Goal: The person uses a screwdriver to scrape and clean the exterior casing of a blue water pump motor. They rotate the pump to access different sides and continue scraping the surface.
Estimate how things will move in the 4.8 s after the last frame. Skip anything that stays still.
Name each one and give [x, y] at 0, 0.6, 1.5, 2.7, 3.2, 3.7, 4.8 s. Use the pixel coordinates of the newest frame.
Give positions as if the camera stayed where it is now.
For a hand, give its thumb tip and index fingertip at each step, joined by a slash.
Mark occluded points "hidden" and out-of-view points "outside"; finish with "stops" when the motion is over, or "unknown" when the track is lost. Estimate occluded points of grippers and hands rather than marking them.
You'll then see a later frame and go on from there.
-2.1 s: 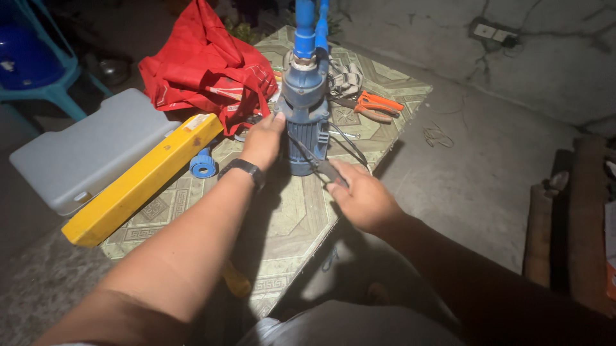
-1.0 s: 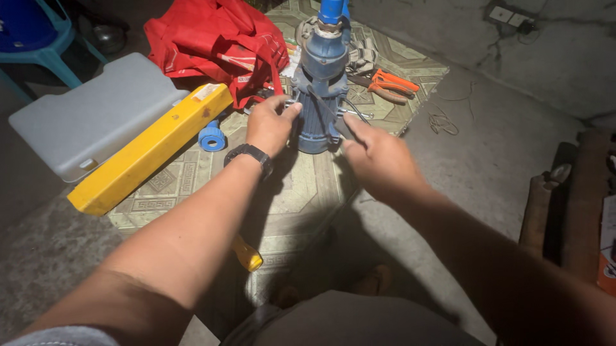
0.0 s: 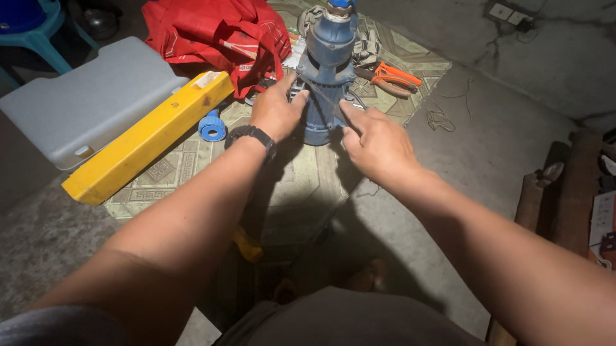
screwdriver with grey and red handle: [342, 117] [337, 105] [363, 111] [343, 116] [338, 121] [344, 126] [335, 128]
left hand: [305, 93]/[291, 73] [300, 96]/[293, 99] [297, 109]/[288, 120] [298, 115]/[293, 118] [290, 118]/[292, 119] [294, 95]/[289, 96] [262, 86]/[297, 98]
right hand: [344, 131]/[341, 102] [342, 118]/[338, 98] [373, 133]/[374, 107] [351, 135]/[348, 107] [348, 135]/[346, 107] [350, 146]/[348, 118] [342, 146]/[337, 120]

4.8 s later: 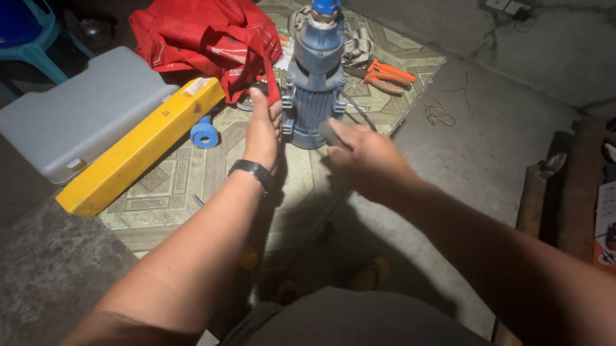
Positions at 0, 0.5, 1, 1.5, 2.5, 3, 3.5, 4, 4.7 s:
screwdriver with grey and red handle: [326, 130] [381, 140] [350, 137] [320, 149] [315, 155] [323, 152] [319, 155] [315, 144] [278, 136]
left hand: [253, 90]/[289, 100] [258, 92]/[292, 106] [258, 97]/[290, 115] [254, 95]/[289, 107] [238, 105]/[265, 115] [271, 91]/[289, 107] [264, 94]/[290, 113] [258, 99]/[283, 118] [275, 124]/[282, 128]
right hand: [334, 148]/[329, 121] [384, 158]/[387, 131] [359, 160]/[359, 132] [325, 170]/[322, 145] [329, 175]/[315, 150] [337, 172]/[328, 144] [330, 169]/[321, 144] [317, 161]/[311, 133] [301, 183]/[296, 158]

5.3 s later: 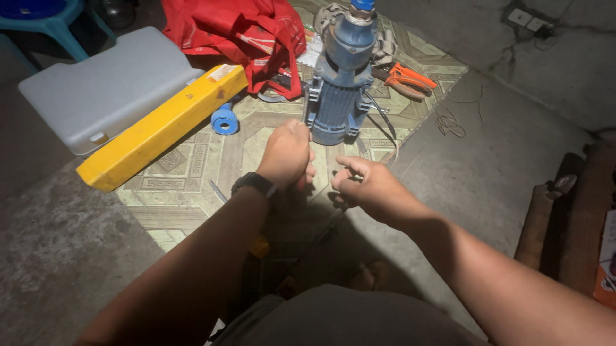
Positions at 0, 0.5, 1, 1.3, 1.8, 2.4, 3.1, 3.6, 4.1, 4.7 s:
screwdriver with grey and red handle: [306, 137] [294, 146] [304, 144] [303, 144] [307, 138] [303, 147] [323, 152] [332, 148] [318, 140] [328, 146]
left hand: [301, 126]/[309, 138] [292, 133]/[301, 145] [298, 134]/[305, 148] [295, 138]/[302, 152] [303, 121]/[311, 135] [302, 141]/[304, 151] [316, 128]/[321, 135] [321, 104]/[312, 88] [315, 97]/[311, 91] [327, 107]/[322, 93]
right hand: [338, 184]/[336, 159] [337, 176]/[337, 156] [337, 181]/[335, 157] [337, 179]/[337, 161] [341, 183]/[339, 164] [342, 185]/[342, 166] [315, 166]/[310, 167] [332, 159]/[332, 164] [324, 128]/[314, 135] [328, 139]/[324, 152]

